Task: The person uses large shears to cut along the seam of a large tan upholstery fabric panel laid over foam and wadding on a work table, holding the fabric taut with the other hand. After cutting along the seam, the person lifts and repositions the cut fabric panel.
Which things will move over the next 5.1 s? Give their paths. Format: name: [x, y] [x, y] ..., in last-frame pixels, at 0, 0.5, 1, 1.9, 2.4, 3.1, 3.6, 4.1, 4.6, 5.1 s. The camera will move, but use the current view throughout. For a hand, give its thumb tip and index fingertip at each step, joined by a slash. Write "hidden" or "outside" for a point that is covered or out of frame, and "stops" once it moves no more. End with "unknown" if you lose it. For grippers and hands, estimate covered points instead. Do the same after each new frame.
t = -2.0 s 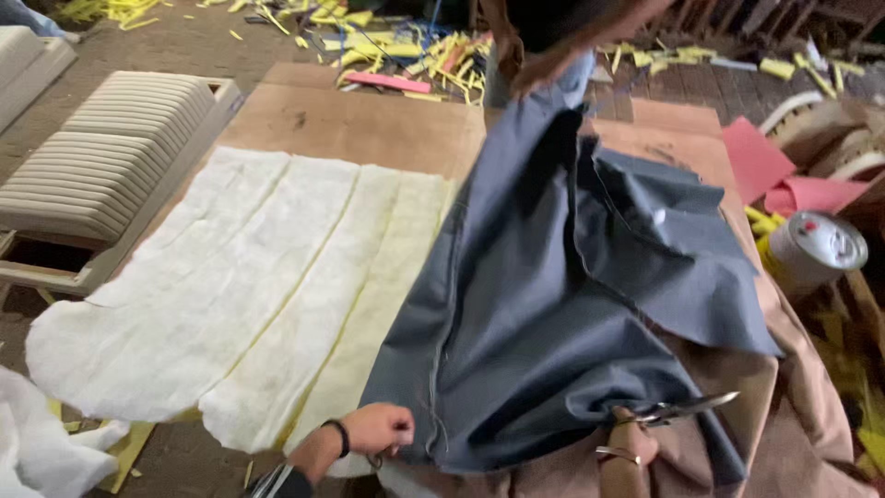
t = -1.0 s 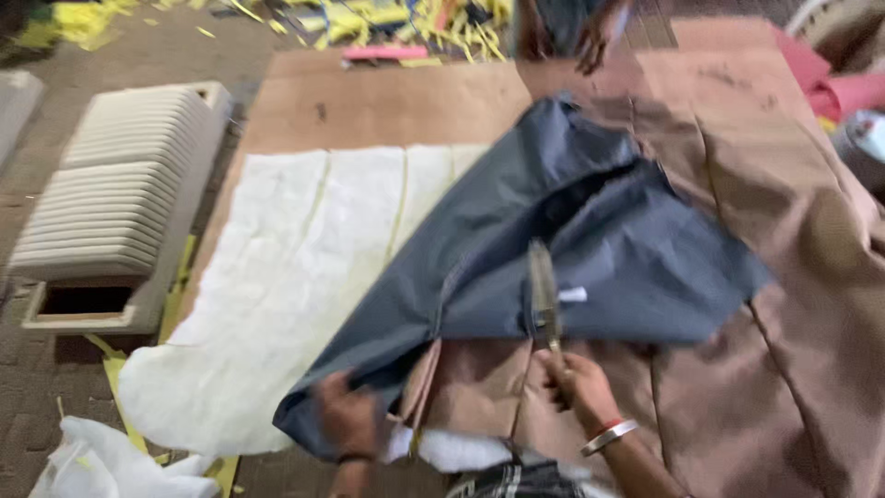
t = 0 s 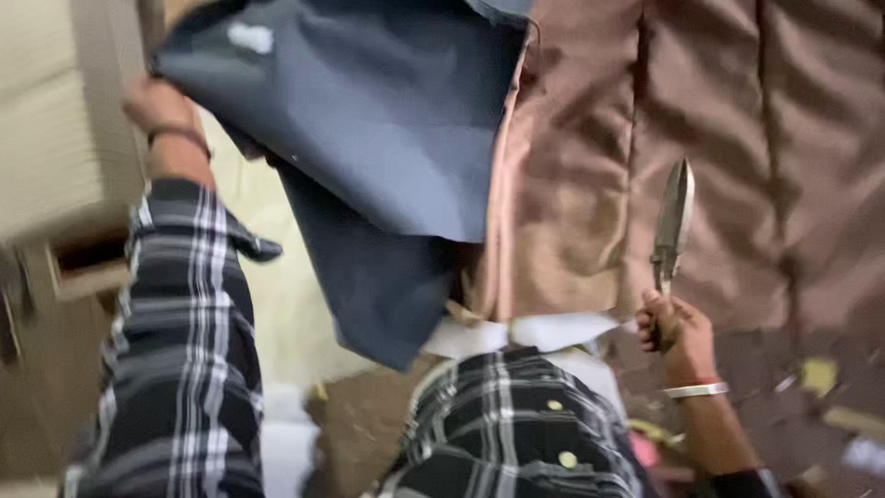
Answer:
large metal shears: [668, 256] [598, 322] [577, 325] [594, 378] [595, 353] [578, 314] [529, 349] [486, 394] [476, 394] [465, 383]
tan upholstery fabric panel: [691, 145] [691, 145] [691, 145] [638, 253] [752, 142] [656, 149] [557, 211] [561, 229] stops
dark blue fabric piece: [366, 145] [406, 142] [403, 125] [379, 146] [379, 146] [365, 121] [303, 141] stops
left hand: [146, 66]/[133, 51] [450, 262]/[434, 203] [363, 221]/[335, 212] [475, 306]/[481, 295] [454, 302]/[469, 284] [378, 264]/[377, 233] [421, 307]/[428, 287] [456, 326]/[464, 321] [453, 327]/[457, 320] [452, 323]/[456, 317]
right hand: [650, 290]/[643, 300] [576, 360]/[571, 368] [559, 352]/[557, 364] [565, 416]/[563, 426] [570, 394]/[576, 400] [588, 347]/[572, 355] [517, 389]/[523, 406] [482, 440]/[485, 459] [474, 429]/[471, 454] [459, 414]/[455, 438]

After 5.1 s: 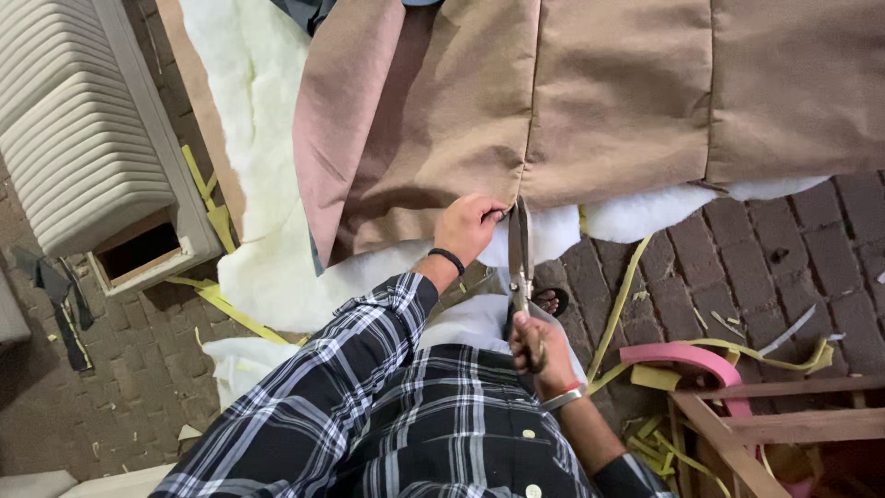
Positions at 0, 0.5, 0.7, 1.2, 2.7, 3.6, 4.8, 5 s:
large metal shears: [521, 281] [516, 285] [517, 286] [525, 271] [520, 247] [527, 226] [531, 192] [531, 184]
tan upholstery fabric panel: [602, 97] [601, 100] [602, 100] [602, 97] [604, 77] [605, 67] [611, 48] [613, 49]
left hand: [499, 214]/[502, 207] [495, 217]/[503, 212] [493, 216]/[500, 210] [490, 212]/[496, 205] [483, 213]/[496, 209] [480, 212]/[497, 211] [486, 220]/[503, 221] [489, 223]/[504, 223]
right hand: [520, 313]/[519, 339] [507, 316]/[508, 339] [510, 316]/[510, 340] [525, 304]/[522, 333] [516, 280]/[514, 304] [524, 256]/[525, 281] [528, 222]/[531, 250] [529, 215]/[531, 244]

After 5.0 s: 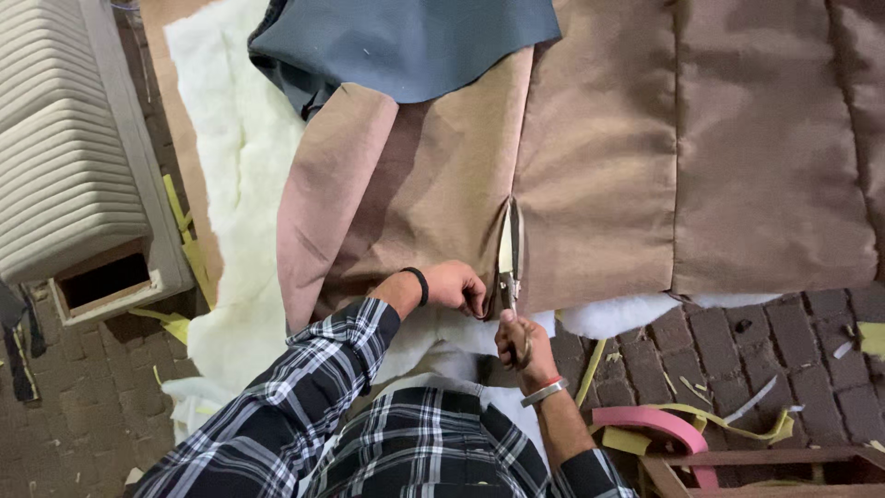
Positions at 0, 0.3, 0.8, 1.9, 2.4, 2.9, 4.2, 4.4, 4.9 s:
large metal shears: [509, 281] [506, 277] [508, 272] [518, 264] [522, 261] [520, 246] [523, 204] [520, 196] [512, 198]
tan upholstery fabric panel: [588, 159] [588, 155] [571, 162] [545, 145] [551, 152] [554, 143] [561, 121] [560, 112] [560, 109]
left hand: [468, 313]/[482, 314] [462, 312]/[476, 315] [474, 297]/[484, 295] [495, 224]/[487, 208] [498, 247]/[488, 249] [494, 252]/[486, 252] [491, 254]/[480, 254] [490, 243]/[476, 243] [483, 116]/[475, 79]
right hand: [505, 312]/[507, 338] [505, 310]/[503, 333] [500, 315]/[505, 337] [504, 306]/[507, 324] [513, 298]/[514, 319] [509, 282]/[511, 306] [520, 237]/[517, 261] [519, 231]/[516, 255] [503, 233]/[505, 253]

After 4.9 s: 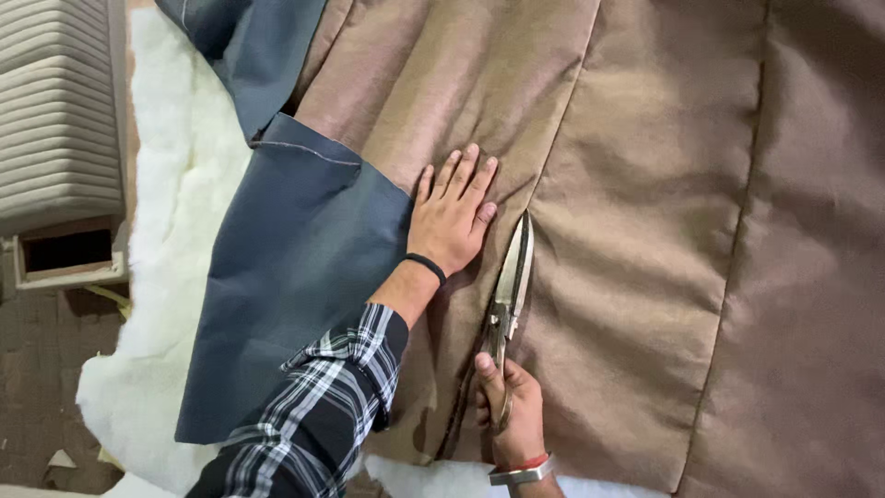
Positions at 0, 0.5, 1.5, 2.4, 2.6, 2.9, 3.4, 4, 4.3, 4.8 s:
large metal shears: [506, 311] [516, 309] [528, 313] [535, 299] [526, 297] [529, 292] [531, 274] [541, 251] [543, 247] [550, 228]
tan upholstery fabric panel: [588, 221] [585, 216] [593, 229] [605, 218] [605, 213] [604, 210] [613, 199] [617, 174] [623, 165] [628, 147]
left hand: [489, 206]/[487, 159] [498, 293]/[493, 257] [520, 263]/[498, 262] [514, 275]/[495, 272] [512, 277]/[497, 273] [511, 278]/[498, 273] [511, 280]/[502, 273] [512, 281]/[495, 274] stops
right hand: [485, 356]/[483, 379] [500, 364]/[495, 386] [512, 362]/[512, 386] [529, 358]/[522, 384] [518, 350]/[513, 376] [516, 343]/[512, 371] [521, 321]/[516, 349] [529, 300]/[526, 328] [530, 298]/[524, 320] [534, 286]/[529, 309]

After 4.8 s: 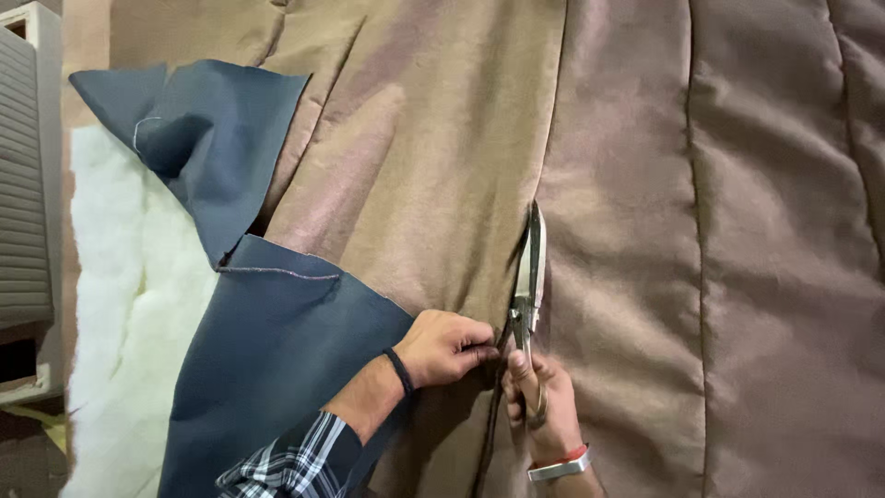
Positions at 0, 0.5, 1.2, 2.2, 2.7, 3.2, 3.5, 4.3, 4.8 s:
large metal shears: [526, 304] [602, 338] [605, 311] [619, 322] [619, 318] [548, 342] [526, 322] [528, 277] [531, 247]
tan upholstery fabric panel: [581, 221] [560, 254] [589, 186] [606, 196] [601, 216] [589, 207] [572, 218] [580, 200] [584, 172]
thin brown cord: hidden [497, 362] [465, 436] [348, 385] [289, 286] stops
left hand: [493, 356]/[477, 350] [504, 343]/[481, 330] [439, 480]/[439, 470] [330, 309]/[346, 305] [516, 276]/[490, 255] [495, 267]/[486, 265] [497, 269]/[491, 266] [497, 277]/[497, 263] [504, 276]/[502, 264]
right hand: [514, 355]/[512, 378] [569, 381]/[575, 408] [567, 345]/[576, 364] outside [579, 365]/[609, 350] [527, 390]/[527, 406] [518, 369]/[516, 395] [509, 332]/[512, 356] [514, 297]/[515, 324]

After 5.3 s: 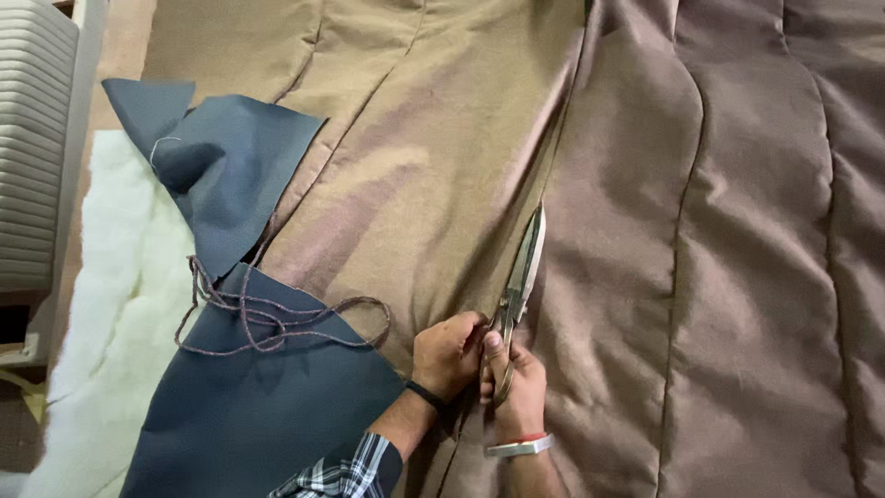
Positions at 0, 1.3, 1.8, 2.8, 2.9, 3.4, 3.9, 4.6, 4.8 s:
large metal shears: [513, 302] [531, 248] [542, 221] [545, 205] [543, 202] [556, 199] [553, 192] [560, 162] [562, 158]
tan upholstery fabric panel: [574, 221] [582, 197] [594, 178] [593, 175] [590, 178] [596, 173] [595, 171] [604, 153] [603, 146]
left hand: [486, 332]/[483, 324] [490, 334]/[487, 325] [504, 300]/[492, 296] [508, 306]/[498, 305] [507, 308]/[497, 305] [532, 206]/[516, 182] [533, 193]/[522, 195] stops
right hand: [493, 335]/[489, 360] [512, 274]/[508, 301] [524, 253]/[520, 280] [527, 235]/[524, 264] [532, 231]/[525, 262] [545, 234]/[540, 264] [542, 233]/[537, 262] [548, 202]/[543, 235] [549, 195]/[544, 228]

